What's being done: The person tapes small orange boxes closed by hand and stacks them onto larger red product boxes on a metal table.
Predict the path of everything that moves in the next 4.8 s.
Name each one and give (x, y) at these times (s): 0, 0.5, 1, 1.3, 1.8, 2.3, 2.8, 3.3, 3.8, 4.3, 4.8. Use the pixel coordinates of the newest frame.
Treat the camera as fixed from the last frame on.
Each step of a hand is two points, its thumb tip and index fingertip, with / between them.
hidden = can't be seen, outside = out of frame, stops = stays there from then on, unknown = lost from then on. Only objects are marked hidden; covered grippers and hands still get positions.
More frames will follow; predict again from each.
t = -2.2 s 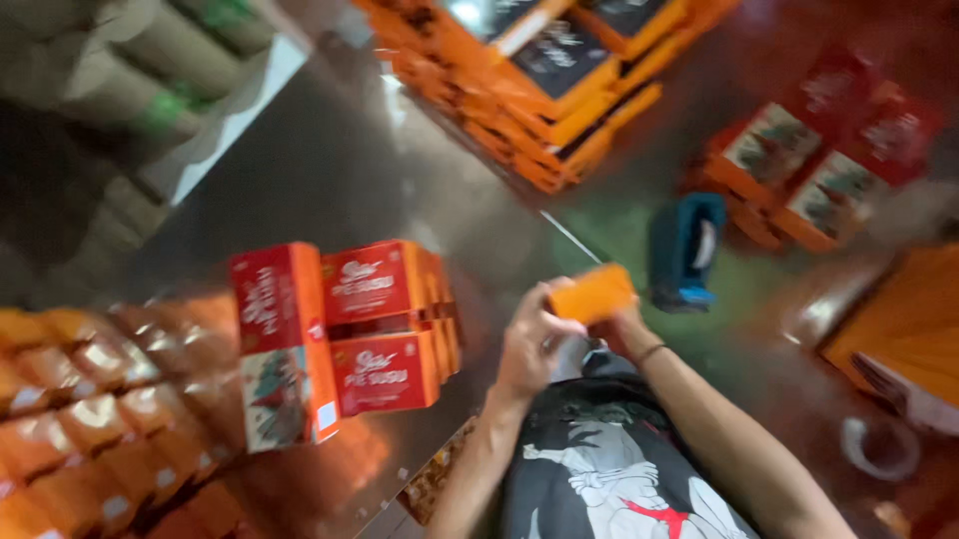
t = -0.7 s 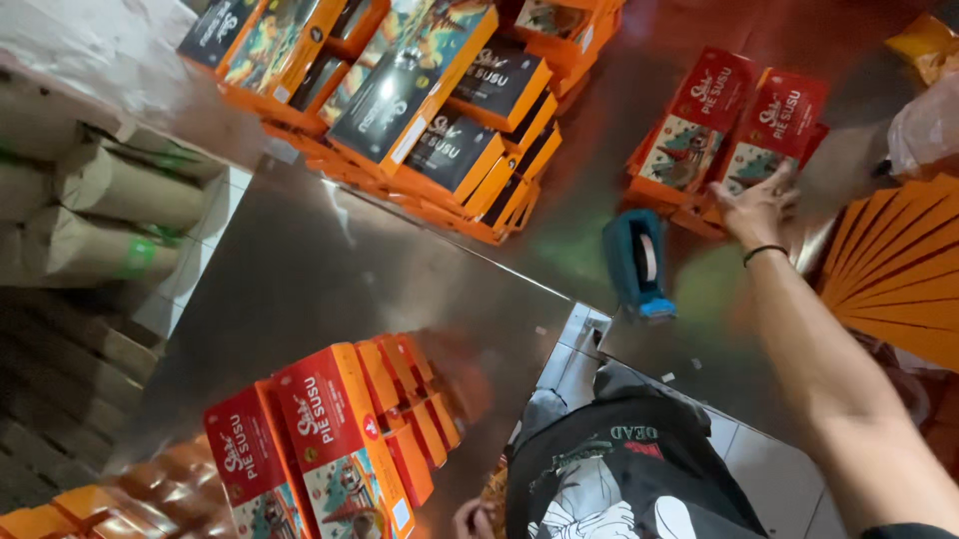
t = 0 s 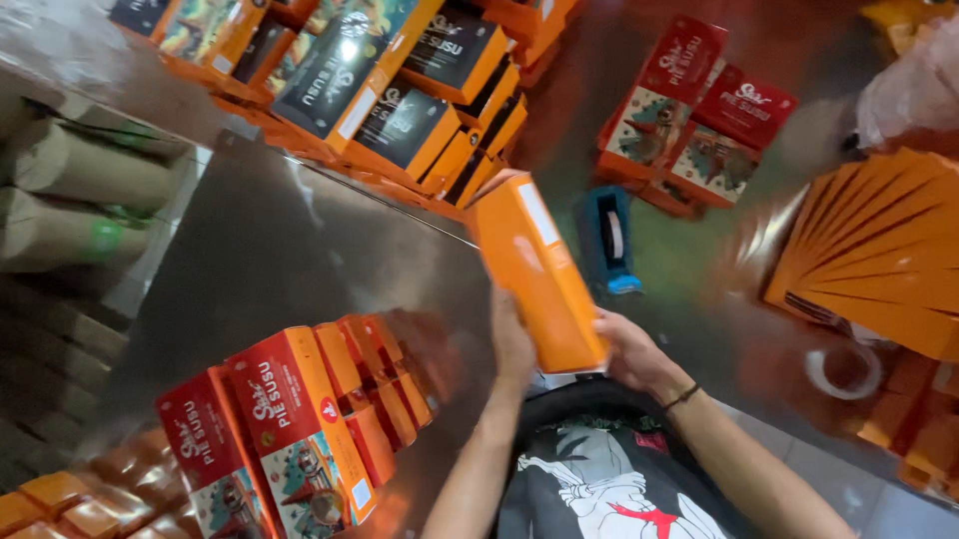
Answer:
red and orange Pie Susu box: (536, 273) (491, 314) (480, 315) (476, 316) (479, 307) (495, 334) (484, 323) (480, 324) (483, 323) (476, 288) (484, 329)
left hand: (514, 301)/(525, 279) (508, 332)/(501, 328) (502, 344)/(499, 341) (500, 343)/(487, 345) (495, 343)/(486, 346) (510, 356)/(454, 322) (509, 339)/(496, 331) (510, 341)/(496, 330) (509, 341)/(495, 331) (435, 345)/(441, 345) (502, 351)/(495, 340)
right hand: (599, 334)/(580, 317) (620, 285)/(622, 292) (593, 340)/(594, 338) (490, 330)/(513, 329) (492, 326)/(503, 327) (517, 335)/(520, 313) (622, 281)/(623, 288) (605, 327)/(601, 323) (521, 321)/(528, 290) (539, 292)/(548, 261) (619, 267)/(618, 271)

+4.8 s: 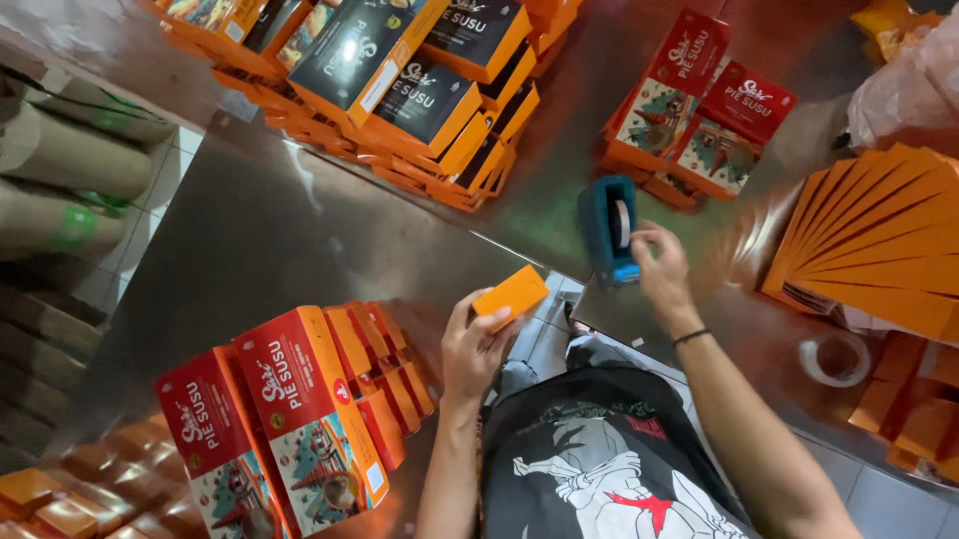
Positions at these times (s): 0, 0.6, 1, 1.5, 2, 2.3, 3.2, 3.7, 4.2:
red and orange Pie Susu box: (509, 299) (494, 296) (506, 309) (507, 311) (280, 402) (216, 410) (229, 389) stops
red and orange Pie Susu box: (671, 85) (671, 85) (671, 85) (671, 85) (671, 85) (671, 85) (672, 101) (513, 273) (499, 291)
left hand: (517, 328)/(512, 317) (503, 330)/(500, 328) (510, 350)/(512, 352) (500, 351)/(501, 359) outside (124, 482)/(137, 469) (516, 292)/(506, 264) (502, 298)/(488, 279) (506, 316)/(501, 316)
right hand: (629, 247)/(627, 252) (633, 299)/(640, 304) (513, 338)/(537, 281) (523, 324)/(509, 296) (401, 349)/(378, 303) (303, 401)/(310, 347) (687, 137)/(676, 129) (627, 288)/(626, 268) (633, 289)/(635, 295)

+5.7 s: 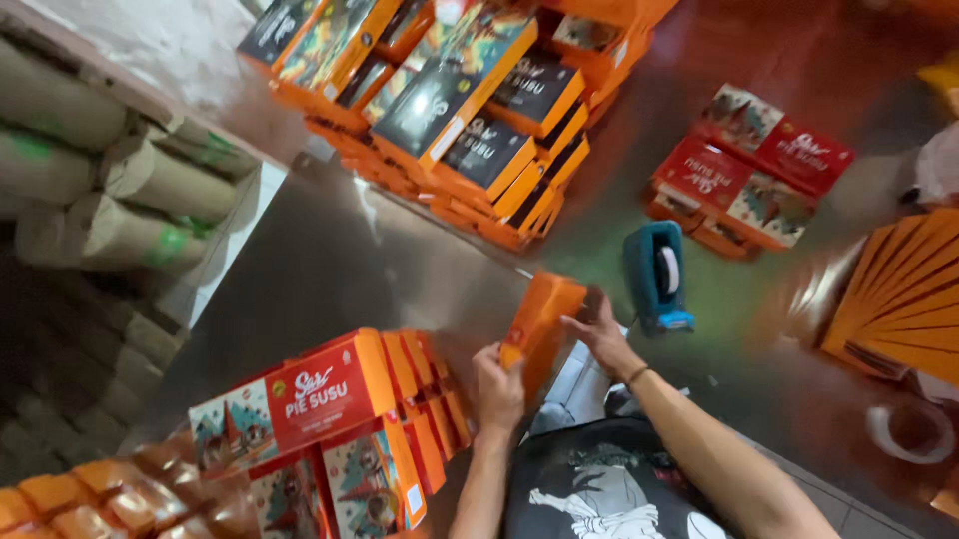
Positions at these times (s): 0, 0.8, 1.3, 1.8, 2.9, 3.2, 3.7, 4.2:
red and orange Pie Susu box: (541, 329) (536, 329) (540, 334) (544, 339) (548, 335) (539, 342) (554, 352) (563, 350)
left hand: (522, 362)/(497, 357) (550, 352)/(542, 343) (558, 358)/(550, 348) (562, 361)/(553, 353) (559, 361)/(549, 352) (548, 366)/(539, 358) (557, 389)/(557, 390) (552, 402)/(553, 401)
right hand: (555, 330)/(585, 300) (675, 319)/(677, 326) (618, 364)/(617, 335) (570, 347)/(576, 310) (667, 306)/(667, 317) (669, 337)/(675, 339) (565, 382)/(585, 322) (588, 380)/(568, 371)

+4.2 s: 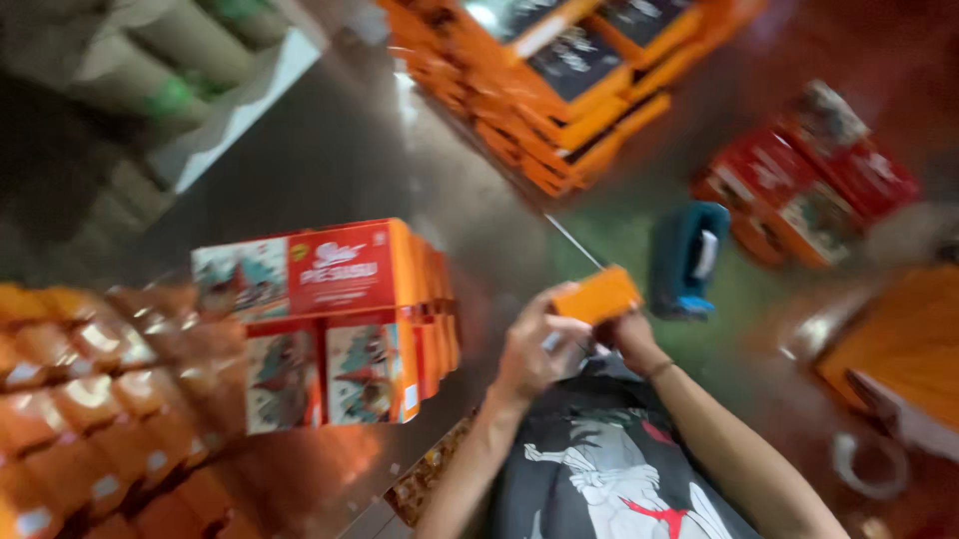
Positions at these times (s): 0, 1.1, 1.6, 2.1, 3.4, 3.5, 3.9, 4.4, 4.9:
red and orange Pie Susu box: (595, 299) (342, 359) stops
red and orange Pie Susu box: (787, 198) (787, 198) (807, 189) (809, 199) (555, 279) (555, 280) (557, 278) (574, 280) (610, 278)
right hand: (598, 339)/(581, 326) (483, 345)/(461, 328) (774, 246)/(835, 188) (797, 247)/(846, 203) (638, 345)/(635, 341) (592, 336)/(587, 321) (546, 284)/(567, 297) (579, 295)/(612, 265) (729, 275)/(718, 282)

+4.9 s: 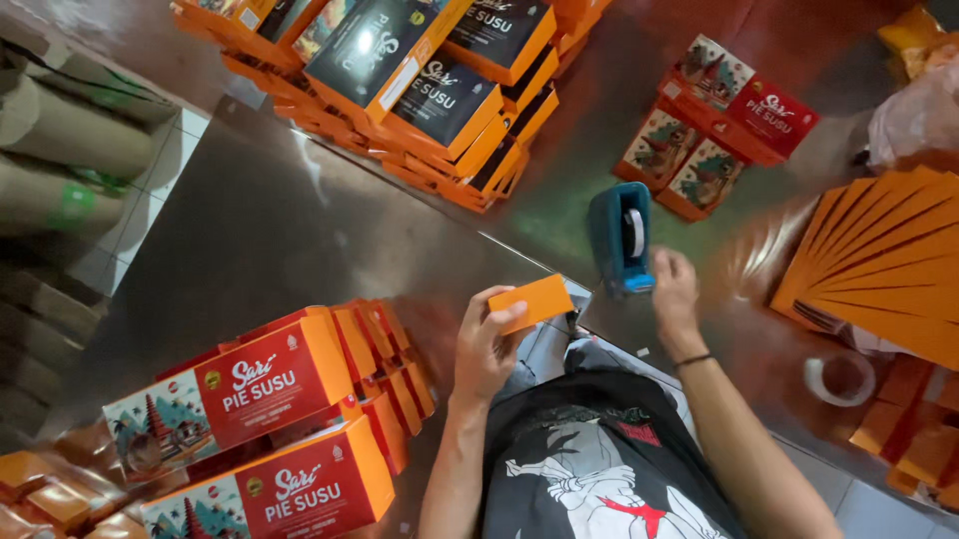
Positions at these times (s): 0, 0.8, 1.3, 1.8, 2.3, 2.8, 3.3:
red and orange Pie Susu box: (530, 304) (526, 301) (525, 304) (534, 278) (528, 314) (515, 308) (519, 319)
left hand: (537, 334)/(530, 312) (533, 329)/(532, 321) (536, 328)/(532, 323) (467, 331)/(443, 324) (533, 340)/(525, 336) (511, 339)/(512, 330) (527, 356)/(525, 360)
right hand: (647, 258)/(642, 265) (590, 333)/(586, 314) (550, 312)/(552, 278) (578, 288)/(584, 261) (644, 267)/(642, 280) (639, 317)/(643, 318) (520, 324)/(537, 289)

